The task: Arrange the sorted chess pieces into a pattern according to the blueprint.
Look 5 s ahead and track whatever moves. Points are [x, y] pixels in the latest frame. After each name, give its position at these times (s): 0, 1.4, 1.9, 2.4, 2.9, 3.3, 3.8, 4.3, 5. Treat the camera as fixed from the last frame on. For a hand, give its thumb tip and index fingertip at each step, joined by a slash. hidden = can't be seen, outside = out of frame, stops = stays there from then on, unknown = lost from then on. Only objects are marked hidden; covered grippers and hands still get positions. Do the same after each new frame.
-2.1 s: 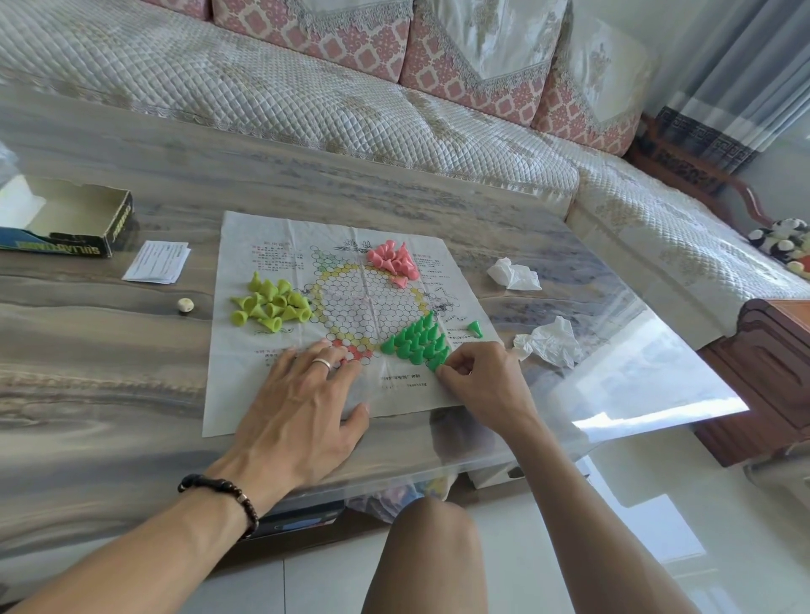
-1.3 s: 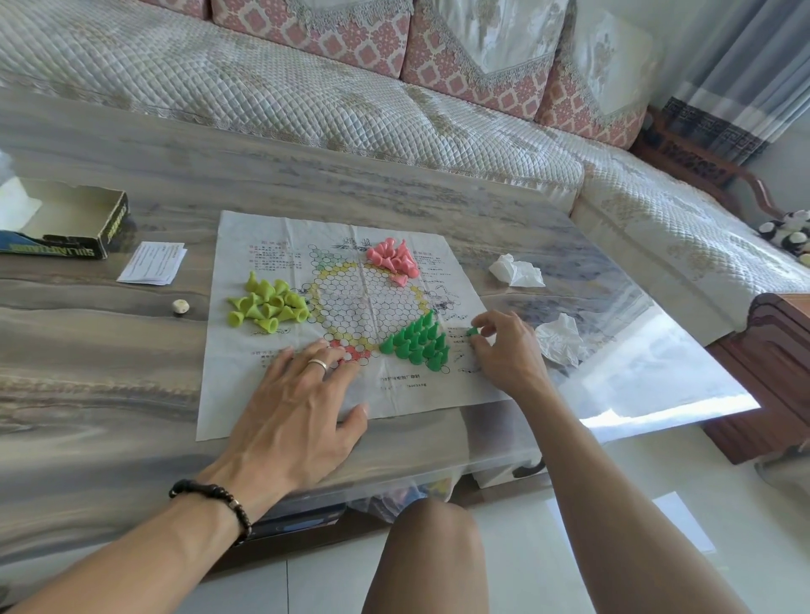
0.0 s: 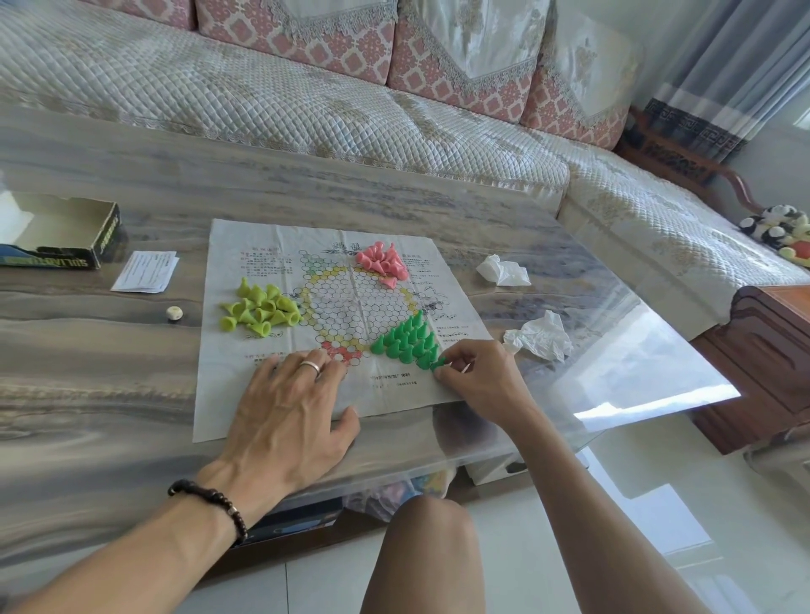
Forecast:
yellow-green cone piece: hidden [282, 304] [308, 287] stops
yellow-green cone piece: hidden hidden hidden hidden [276, 301] [277, 302] [316, 287] [315, 304] [317, 295]
left hand: [349, 407]/[333, 391] [239, 365]/[227, 358] [238, 369]/[228, 354] stops
right hand: [438, 369]/[439, 365] [289, 302]/[297, 309] [318, 277]/[311, 279] [314, 285]/[309, 272] [283, 292]/[284, 290] [283, 291]/[281, 295] [319, 288]/[313, 286] [322, 300]/[322, 297] [317, 262]/[319, 259]

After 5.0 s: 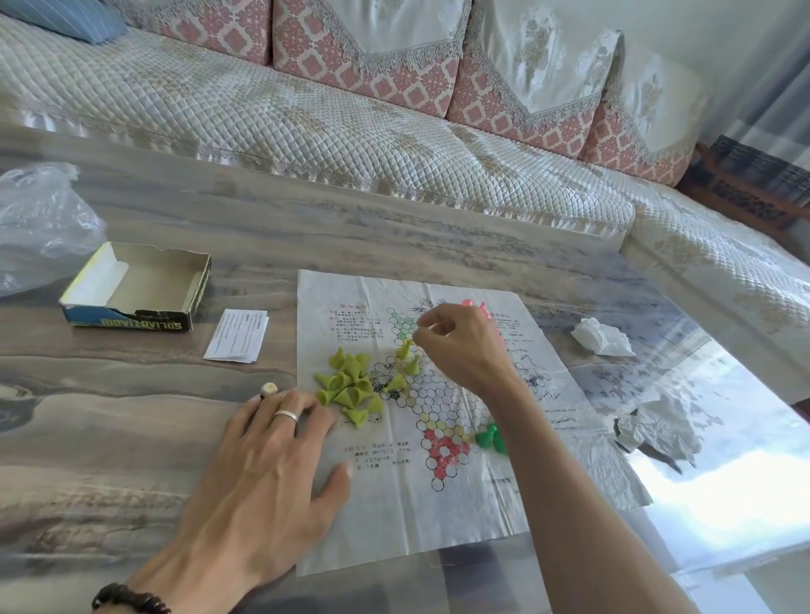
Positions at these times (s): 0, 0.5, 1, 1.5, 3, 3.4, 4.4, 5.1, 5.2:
yellow-green cone piece: [397, 382] [397, 382] [397, 382] [397, 382] [413, 377] [410, 378] hidden hidden hidden
right hand: [418, 332]/[417, 326] [432, 332]/[425, 340] [421, 332]/[428, 346] [406, 362]/[412, 364] [424, 373]/[419, 376] [416, 370]/[418, 372] [373, 420]/[368, 412] [382, 404]/[370, 396] [379, 407]/[364, 389]

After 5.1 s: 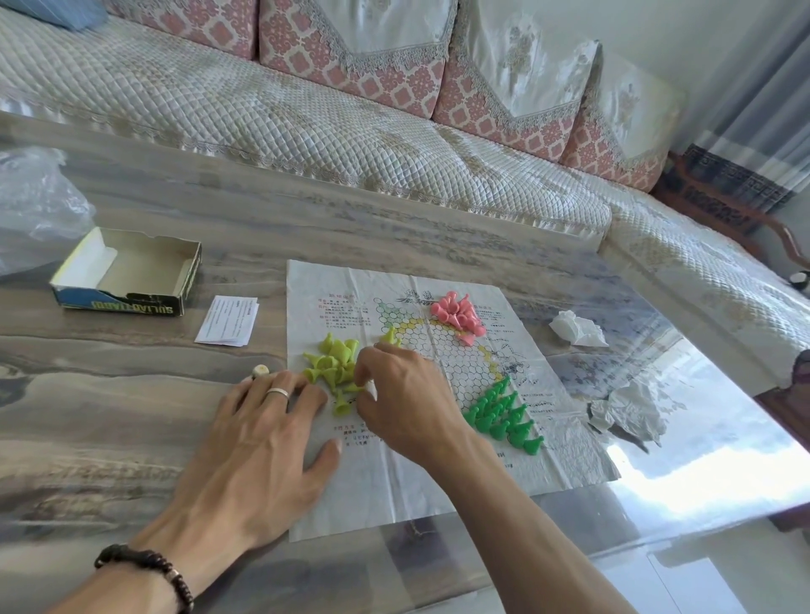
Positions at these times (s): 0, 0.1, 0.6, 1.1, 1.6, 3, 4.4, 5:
yellow-green cone piece: [352, 387] [360, 390] [421, 365] [400, 378] hidden [402, 378] stops
yellow-green cone piece: [340, 405] [340, 405] [340, 405] [340, 405] [341, 405] [406, 393] hidden [406, 391]
right hand: [370, 386]/[359, 378] [367, 388]/[353, 372] [420, 359]/[419, 353] [405, 370]/[408, 374] [346, 381]/[360, 395] [418, 383]/[408, 368] [340, 369]/[338, 369] [414, 314]/[399, 322]

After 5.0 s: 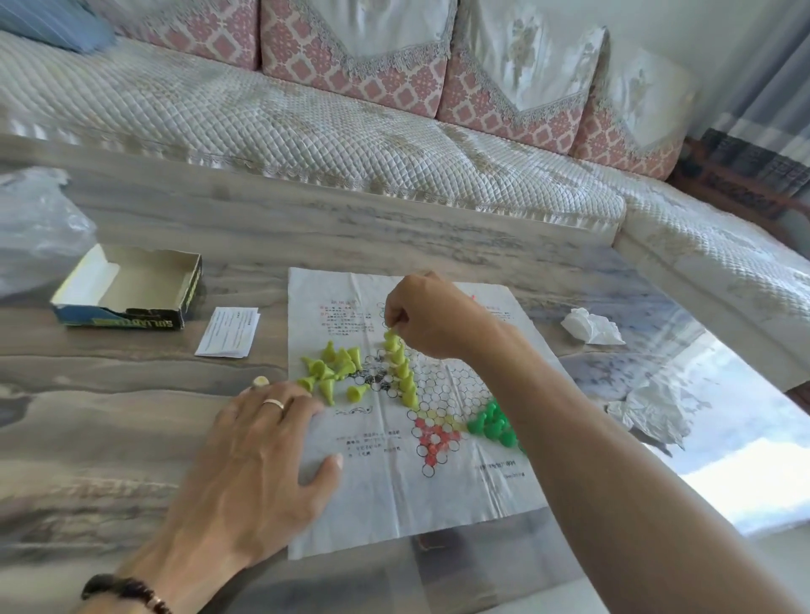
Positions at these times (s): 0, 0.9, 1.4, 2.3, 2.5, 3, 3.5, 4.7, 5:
yellow-green cone piece: [391, 337] hidden hidden [381, 353] stops
yellow-green cone piece: [357, 392] [357, 392] [349, 398] outside outside outside outside outside outside
left hand: [334, 458]/[319, 427] [326, 457]/[313, 429] [331, 461]/[315, 430] [333, 460]/[311, 431] [336, 464]/[307, 433] outside outside outside outside
right hand: [416, 318]/[401, 328] [379, 374]/[345, 375] [375, 395]/[357, 385] [490, 360]/[476, 364] [494, 400]/[479, 405] outside outside outside outside

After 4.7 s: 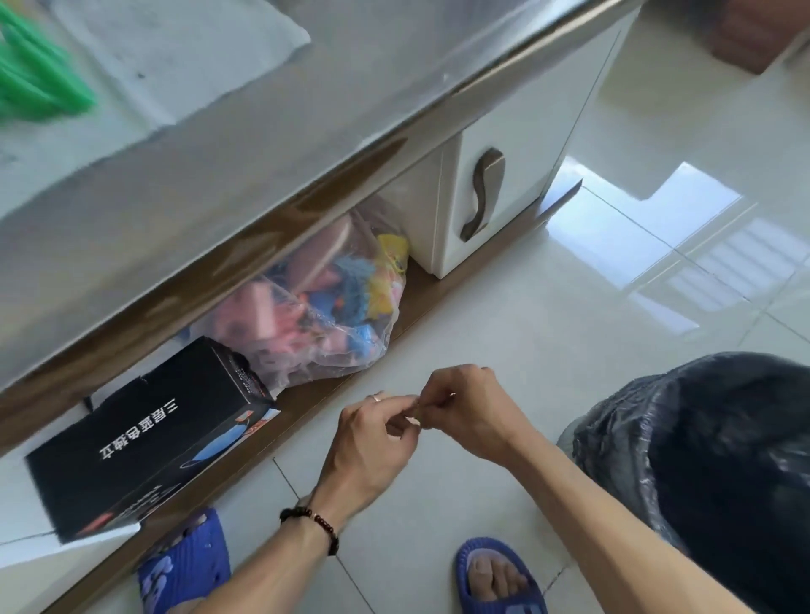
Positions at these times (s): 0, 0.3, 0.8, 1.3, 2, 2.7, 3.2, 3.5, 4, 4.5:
yellow-green cone piece: [413, 415] [421, 419] hidden hidden outside outside outside outside hidden hidden
left hand: [410, 425]/[431, 405] [434, 420]/[444, 397] unknown

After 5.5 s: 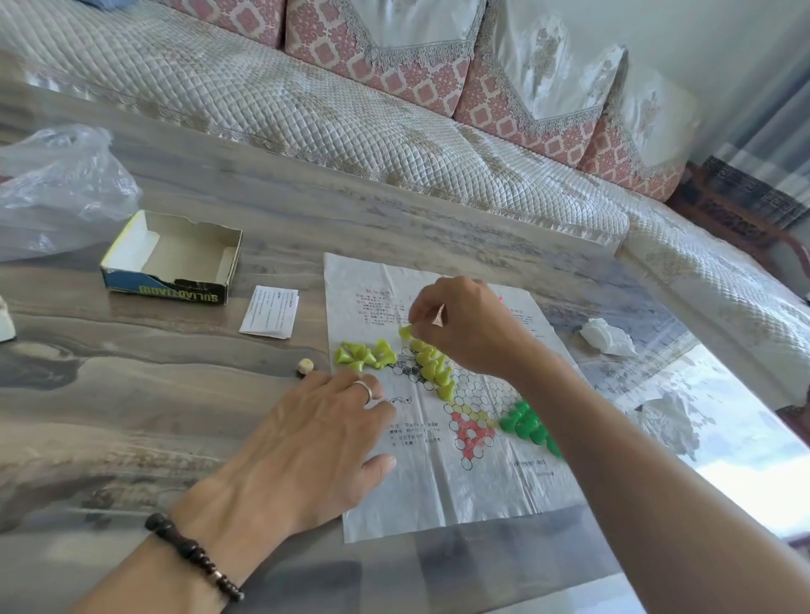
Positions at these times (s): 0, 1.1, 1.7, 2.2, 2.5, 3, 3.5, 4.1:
yellow-green cone piece: [406, 333] hidden [430, 384] stops
yellow-green cone piece: [386, 356] [382, 355] [418, 337] [407, 351] [407, 351] [407, 351] [407, 351] hidden
yellow-green cone piece: hidden hidden [354, 335] [354, 335] [354, 335] [376, 315] [421, 358] hidden
left hand: [396, 463]/[379, 448] [394, 461]/[377, 444] [396, 463]/[378, 455] [393, 466]/[379, 452] [389, 481]/[376, 457] [391, 472]/[394, 403] [379, 486]/[360, 460] [387, 473]/[367, 450]
right hand: [413, 326]/[411, 324] [375, 355]/[365, 349] [427, 327]/[417, 325] [410, 344]/[401, 332] [377, 326]/[353, 309] [374, 310]/[373, 307] [421, 341]/[418, 340] [399, 347]/[392, 325]

